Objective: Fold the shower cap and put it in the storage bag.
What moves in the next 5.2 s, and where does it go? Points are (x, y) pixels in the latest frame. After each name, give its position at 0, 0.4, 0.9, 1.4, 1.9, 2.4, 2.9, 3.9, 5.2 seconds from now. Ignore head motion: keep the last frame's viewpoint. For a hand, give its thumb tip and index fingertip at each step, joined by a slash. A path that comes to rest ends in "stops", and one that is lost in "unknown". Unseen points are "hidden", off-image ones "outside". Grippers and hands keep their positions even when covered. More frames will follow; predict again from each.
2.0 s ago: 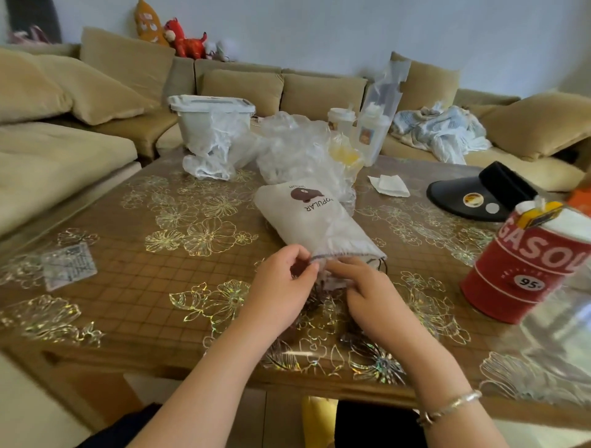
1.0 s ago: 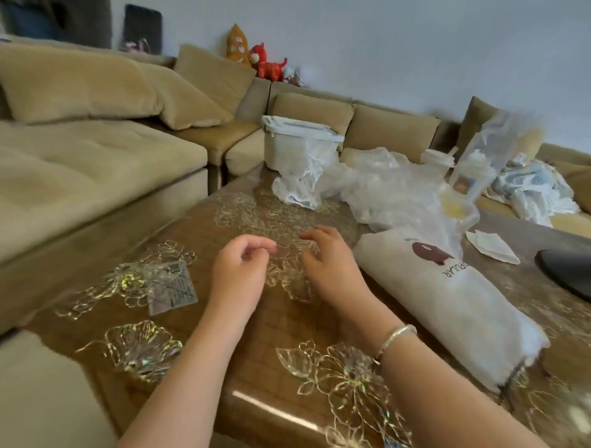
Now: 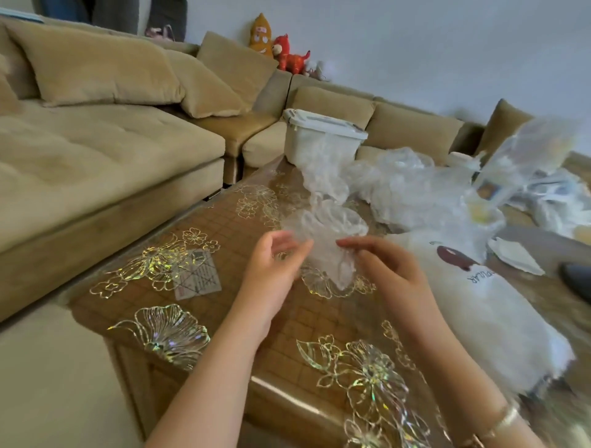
clear plastic shower cap: (325, 238) (367, 301) (380, 289) (357, 307) (355, 291) (351, 291) (339, 313) (341, 298) (349, 321)
left hand: (313, 238)/(301, 232) (352, 289)/(353, 288) (309, 258)/(304, 268) (355, 271)/(354, 282) (314, 236)/(309, 265) (304, 265)/(296, 251) (298, 279)/(282, 251) (296, 271)/(289, 298) (369, 284)/(367, 277)
right hand: (359, 253)/(338, 245) (373, 304)/(383, 284) (430, 278)/(434, 283) (403, 270)/(384, 267) (405, 273)/(401, 283) (394, 292)/(389, 288) (393, 299)/(405, 289) (392, 292)/(396, 326) (390, 277)/(372, 274)

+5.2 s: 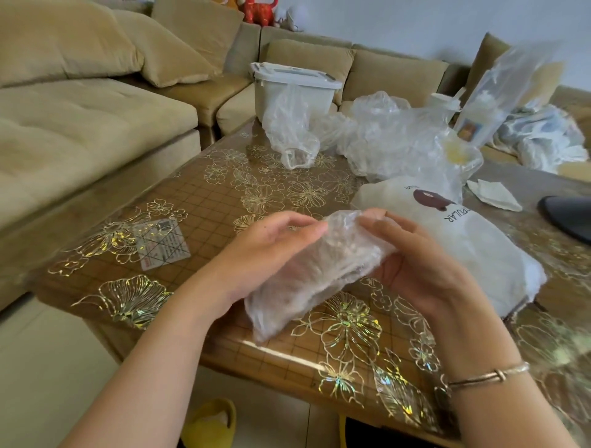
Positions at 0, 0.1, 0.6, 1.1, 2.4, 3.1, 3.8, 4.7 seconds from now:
clear plastic shower cap: (319, 271) (313, 281) (302, 238) (296, 252) (287, 239) (286, 238) (299, 249) (348, 233)
left hand: (328, 228)/(333, 224) (334, 251)/(336, 232) (293, 231)/(274, 200) (292, 243)/(307, 242) (278, 248)/(269, 218) (243, 266)/(286, 233) (291, 224)/(290, 198) (340, 225)/(332, 208)
right hand: (356, 222)/(342, 223) (356, 218)/(342, 216) (308, 282)/(307, 245) (303, 287)/(298, 285) (292, 262)/(287, 242) (303, 261)/(288, 237) (304, 238)/(307, 229) (371, 224)/(389, 210)

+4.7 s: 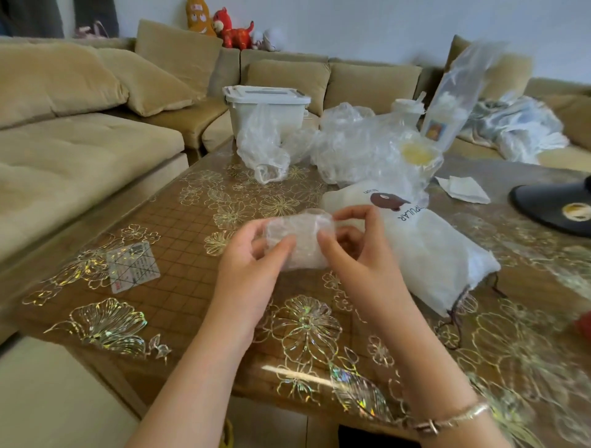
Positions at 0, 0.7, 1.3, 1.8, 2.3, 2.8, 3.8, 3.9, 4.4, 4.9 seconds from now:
white drawstring storage bag with bear logo: (423, 240) (402, 234) (382, 224) (380, 228) stops
clear plastic shower cap: (300, 240) (484, 295) (387, 262) hidden hidden hidden hidden hidden hidden hidden
clear plastic shower cap: (266, 159) (266, 159) (266, 159) (266, 159) (266, 159) (266, 159) (273, 225) (284, 235) (283, 230) (301, 234)
left hand: (293, 234)/(286, 218) (472, 285)/(453, 283) (395, 277)/(393, 283) (395, 278)/(392, 278) (377, 264)/(382, 263) (208, 213)/(221, 208) (234, 207)/(240, 209) (262, 221)/(266, 226) (262, 219)/(270, 210) (237, 220)/(246, 241)
right hand: (319, 230)/(334, 216) (498, 304)/(504, 289) (382, 280)/(372, 284) (426, 310)/(384, 267) (459, 294)/(419, 280) (269, 211)/(254, 203) (293, 229)/(262, 227) (302, 252)/(272, 256) (301, 241)/(290, 249) (354, 206)/(353, 213)

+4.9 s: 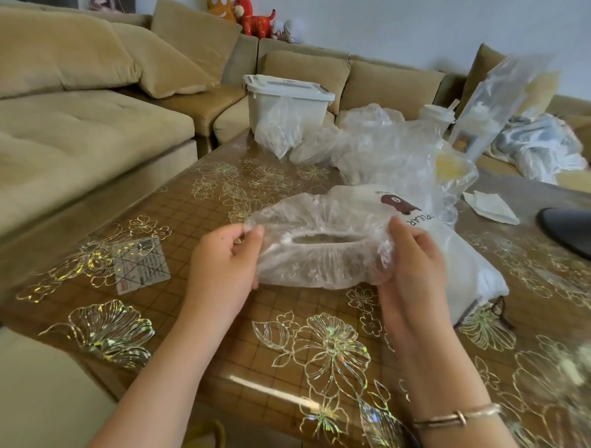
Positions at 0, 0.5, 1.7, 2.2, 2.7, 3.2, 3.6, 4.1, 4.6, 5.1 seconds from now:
clear plastic shower cap: (321, 242) (287, 259) (284, 271) (290, 269) (281, 279) (308, 267) (293, 298) (282, 258) (279, 270) (283, 260)
left hand: (261, 224)/(267, 249) (216, 215)/(227, 231) (287, 325)/(261, 265) (228, 246)/(223, 280) (227, 250)/(216, 254) (273, 231)/(269, 214) (295, 266)/(305, 249) (254, 247)/(248, 209) (236, 279)/(274, 274) (267, 257)/(265, 247)
right hand: (390, 220)/(388, 227) (337, 241)/(333, 266) (327, 283)/(318, 279) (333, 254)/(336, 281) (327, 256)/(341, 255) (327, 246)/(336, 249) (336, 229)/(322, 227) (282, 300)/(289, 241) (284, 309)/(283, 304) (283, 256)/(302, 233)

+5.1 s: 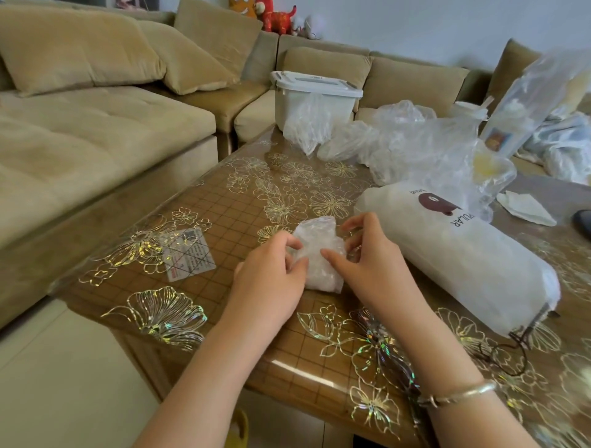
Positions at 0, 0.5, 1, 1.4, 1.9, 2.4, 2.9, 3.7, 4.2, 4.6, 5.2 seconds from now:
white drawstring storage bag with bear logo: (462, 251) (462, 251) (462, 251) (462, 251) (462, 251) (462, 251) (462, 251) (462, 251) (462, 251) (453, 240) (445, 232)
clear plastic shower cap: (317, 254) (312, 251) (313, 246) (312, 252) (325, 257) (324, 263) (313, 260) (415, 243) (565, 287) outside (489, 300)
left hand: (308, 251)/(306, 241) (293, 250)/(294, 233) (328, 258)/(321, 239) (298, 246)/(289, 264) (321, 237)/(323, 198) (323, 253)/(314, 220) (290, 236)/(284, 224) (424, 245)/(401, 234) (552, 275)/(544, 245) (573, 324)/(527, 277) (483, 277)/(486, 277)
right hand: (323, 250)/(343, 228) (315, 259)/(310, 251) (324, 273)/(313, 254) (328, 255)/(327, 253) (333, 252)/(341, 239) (334, 251)/(323, 228) (335, 241)/(339, 229) (430, 251)/(447, 255) (574, 308)/outside outside (497, 302)/(484, 295)

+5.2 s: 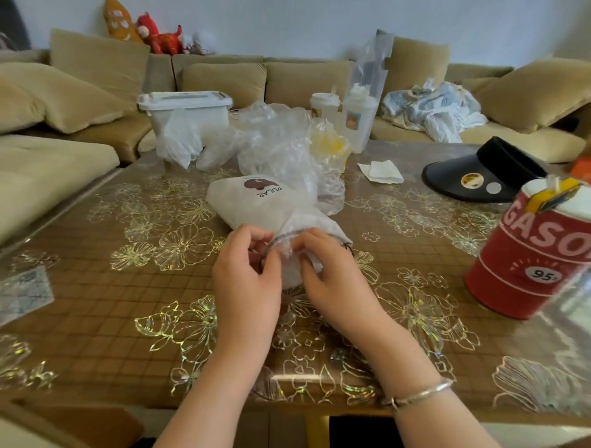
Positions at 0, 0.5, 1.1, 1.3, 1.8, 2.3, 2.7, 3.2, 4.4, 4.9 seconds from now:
white drawstring storage bag with bear logo: (272, 211) (263, 218) (264, 221) (307, 236) (363, 230) (346, 231) stops
clear plastic shower cap: (330, 194) (330, 194) (330, 194) (330, 194) (330, 194) (330, 194) (197, 190) outside (15, 198) (68, 243)
left hand: (279, 242)/(276, 241) (257, 258)/(259, 260) (286, 269)/(272, 278) (305, 268)/(291, 280) (340, 261)/(346, 247) (196, 216)/(210, 209) (180, 214)/(188, 204) (184, 222)/(186, 219) (168, 233)/(164, 215) (130, 196)/(158, 203)
right hand: (301, 258)/(283, 255) (273, 269)/(255, 269) (339, 232)/(326, 240) (357, 227)/(361, 240) (384, 229)/(390, 228) (273, 191)/(282, 192) (262, 165)/(270, 160) (222, 207)/(212, 230) (226, 211)/(230, 206) (207, 227)/(216, 229)

